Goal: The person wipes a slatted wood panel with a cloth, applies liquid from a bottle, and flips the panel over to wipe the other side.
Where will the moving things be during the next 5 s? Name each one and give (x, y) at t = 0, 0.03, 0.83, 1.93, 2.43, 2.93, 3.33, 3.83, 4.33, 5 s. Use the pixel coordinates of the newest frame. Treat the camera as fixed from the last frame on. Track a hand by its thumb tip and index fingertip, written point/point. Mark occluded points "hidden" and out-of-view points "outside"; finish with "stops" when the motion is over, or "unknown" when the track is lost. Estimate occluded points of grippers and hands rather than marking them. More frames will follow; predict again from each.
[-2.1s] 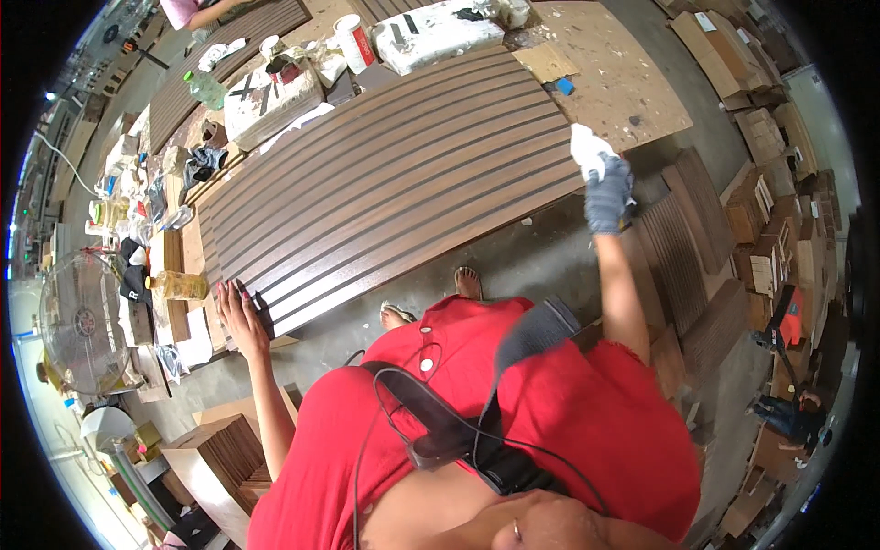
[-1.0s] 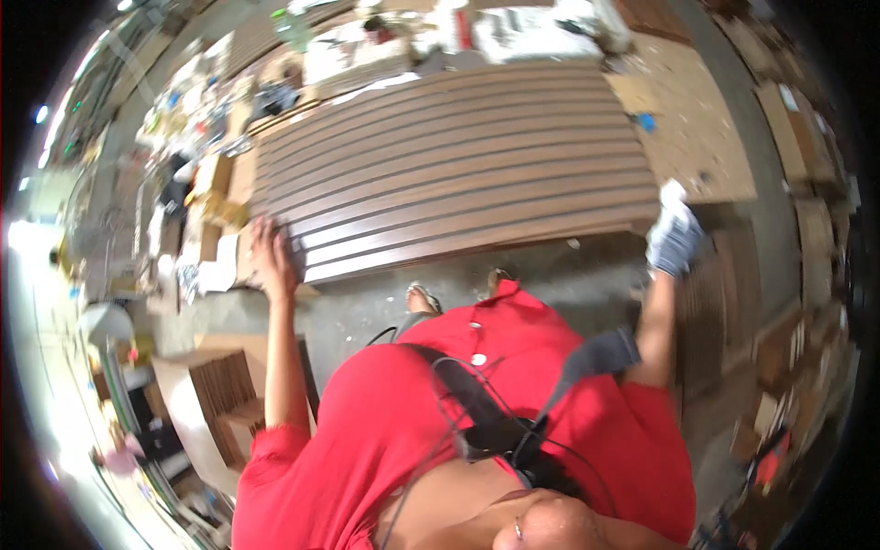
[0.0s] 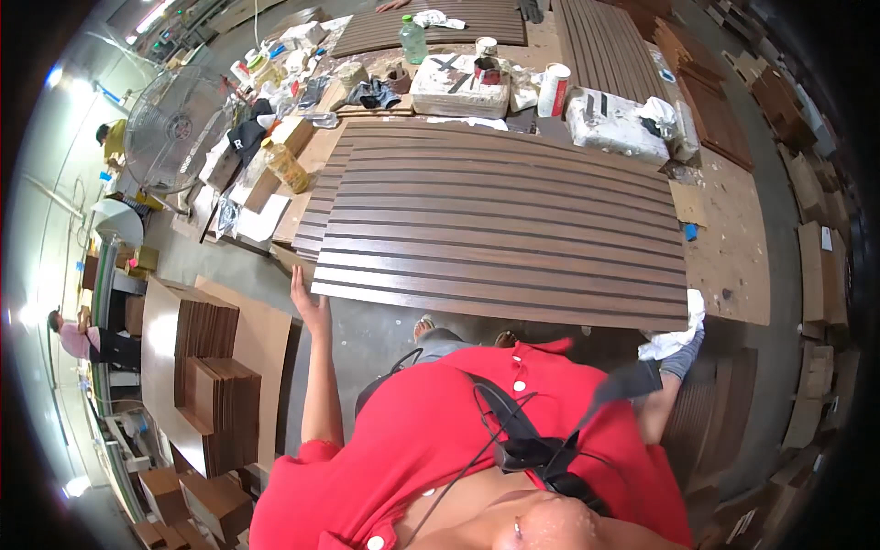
slatted wood panel with plain back: (509, 227) (510, 225) (514, 233) (492, 220) (490, 188) (476, 141) (476, 134) (495, 145) (497, 143) (516, 236)
white cloth: (681, 327) (684, 328) (670, 340) (734, 308) (802, 197) (344, 60) (505, 20) (737, 113) (698, 196) (679, 281)
left hand: (325, 286)/(302, 265) (330, 284)/(302, 262) (331, 271)/(330, 240) (294, 221)/(292, 213) (283, 189)/(281, 191) (267, 123)/(275, 126) (267, 102)/(277, 122) (253, 123)/(271, 121) (292, 148)/(305, 147) (358, 174)/(337, 202)
right hand: (701, 324)/(689, 309) (703, 325)/(691, 309) (693, 323)/(681, 309) (760, 283)/(750, 275) (777, 180)/(774, 186) (278, 113)/(286, 86) (418, 29)/(446, 28) (760, 108)/(750, 108) (724, 169)/(714, 163) (698, 241)/(704, 247)

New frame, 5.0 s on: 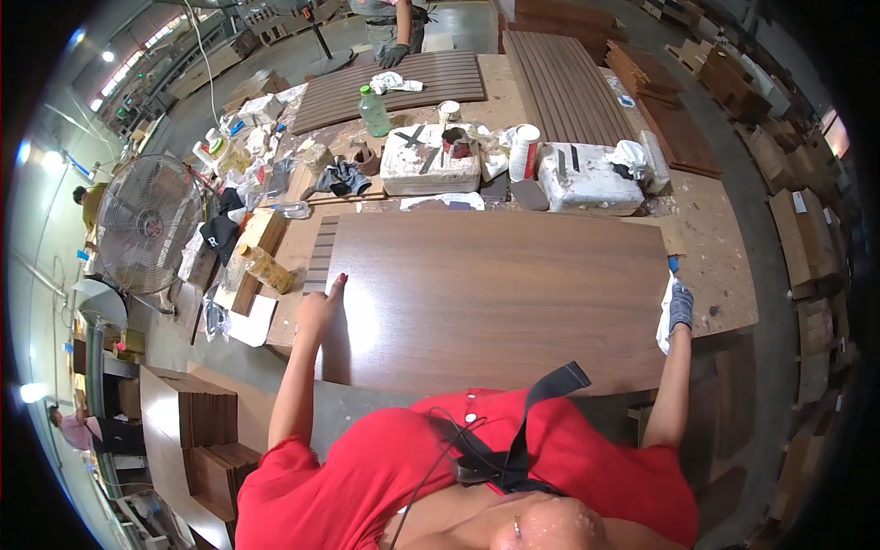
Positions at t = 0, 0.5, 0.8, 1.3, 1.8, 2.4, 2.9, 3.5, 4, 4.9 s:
white cloth: (667, 313) (660, 308) (694, 285) (528, 282) (571, 265) (511, 338) (527, 360) (513, 353) (512, 370) (492, 358)
bottle of yellow liquid with orange cap: (265, 269) (265, 269) (265, 269) (265, 269) (265, 269) (265, 264) (257, 242) (397, 345) (439, 379) (426, 368)
left hand: (341, 280)/(324, 307) (347, 288)/(325, 308) (347, 293)/(324, 313) (313, 305)/(309, 326) (243, 347)/(263, 361) (281, 262)/(262, 256) (258, 246)/(241, 236) (395, 368)/(397, 325) (435, 401)/(429, 353) (418, 390)/(410, 344)
right hand: (681, 273)/(687, 274) (677, 272)/(682, 274) (697, 267)/(701, 269) (496, 288)/(500, 272) (539, 267)/(555, 252) (489, 333)/(498, 320) (513, 347)/(518, 328) (533, 336)/(519, 318) (535, 344)/(512, 318) (511, 339)/(497, 323)

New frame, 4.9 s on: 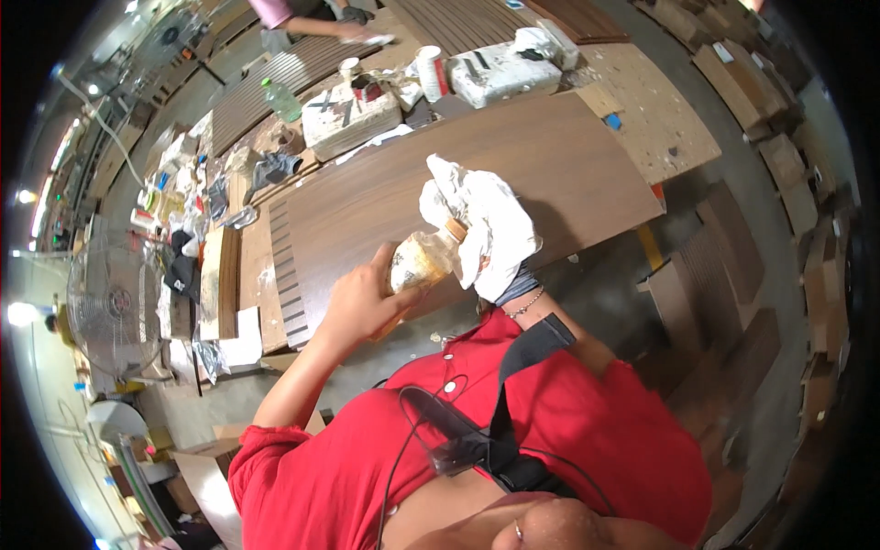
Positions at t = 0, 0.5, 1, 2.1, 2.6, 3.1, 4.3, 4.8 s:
white cloth: (481, 223) (437, 197) (380, 175) (342, 249) (536, 240) (639, 217) (670, 189) (613, 149)
bottle of yellow liquid with orange cap: (419, 265) (290, 263) (239, 302) stops
left hand: (421, 295)/(395, 255) (327, 273)/(290, 247) (257, 290)/(235, 293) (323, 359)/(344, 341) (302, 305)/(314, 292) (392, 242)/(377, 217) (379, 242)/(363, 218) (376, 239)/(355, 220)
right hand: (491, 195)/(471, 187) (431, 162)/(409, 164) (351, 171)/(343, 165) (330, 259)/(329, 250) (502, 231)/(501, 213) (615, 216)/(619, 200) (671, 200)/(661, 188) (586, 143)/(586, 135)

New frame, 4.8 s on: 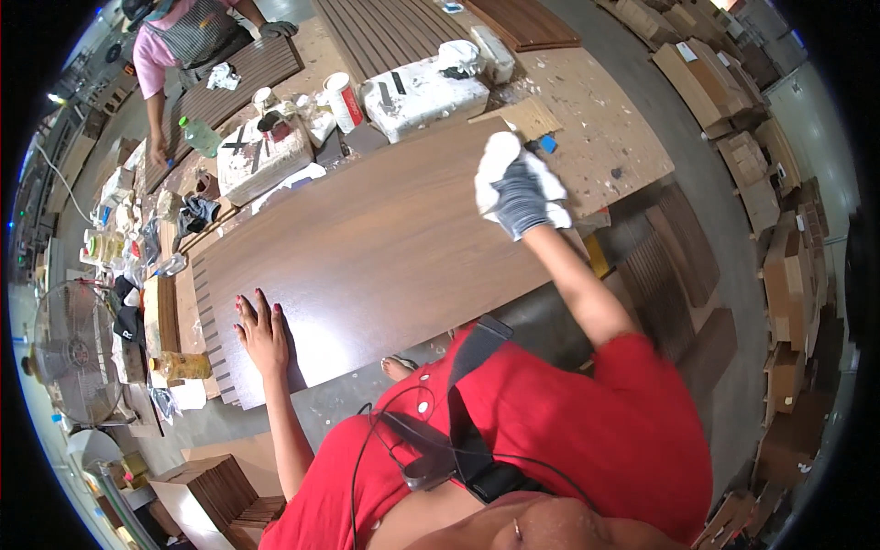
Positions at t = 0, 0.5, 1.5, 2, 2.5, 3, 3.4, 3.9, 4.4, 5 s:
white cloth: (516, 181) (461, 158) (522, 180) (533, 183) (542, 179) (382, 181) (253, 235) (319, 240) (393, 274) (481, 237)
left hand: (275, 307)/(256, 290) (269, 310)/(253, 294) (255, 315)/(232, 312) (262, 310)/(231, 318) (274, 327)/(242, 325) (253, 397)/(238, 400) (251, 396)/(260, 397) (252, 397)/(259, 398) (230, 359)/(234, 355) (300, 302)/(277, 286)
right hand: (483, 179)/(485, 168) (427, 156)/(431, 137) (514, 182)/(525, 153) (530, 172)/(529, 159) (523, 164)/(534, 153) (336, 176)/(339, 178) (217, 262)/(217, 236) (289, 265)/(283, 247) (363, 268)/(363, 254) (463, 211)/(462, 209)

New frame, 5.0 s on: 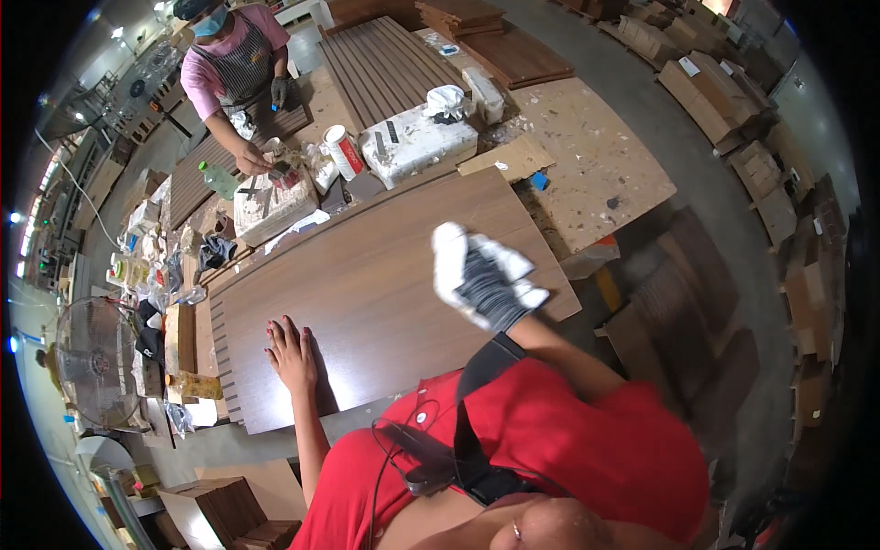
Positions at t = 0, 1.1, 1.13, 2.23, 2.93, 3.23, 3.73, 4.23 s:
white cloth: (478, 275) (352, 320) (356, 315) (265, 318) stops
small blue scraper: (539, 180) (537, 163) (540, 155) (283, 306) (237, 318) (254, 276) (286, 252) (300, 245)
left hand: (305, 329)/(286, 313) (341, 341)/(326, 321) (342, 342)/(328, 322) (281, 407)/(272, 388) (247, 399)/(248, 381) (198, 415)/(199, 403) (175, 403)/(167, 395) (179, 396)/(172, 388)
right hand: (453, 250)/(455, 248) (539, 160)/(550, 155) (535, 153)/(548, 146) (311, 289)/(305, 292) (260, 303)/(257, 302) (277, 260)/(269, 265) (307, 242)/(297, 243) (320, 239)/(310, 239)

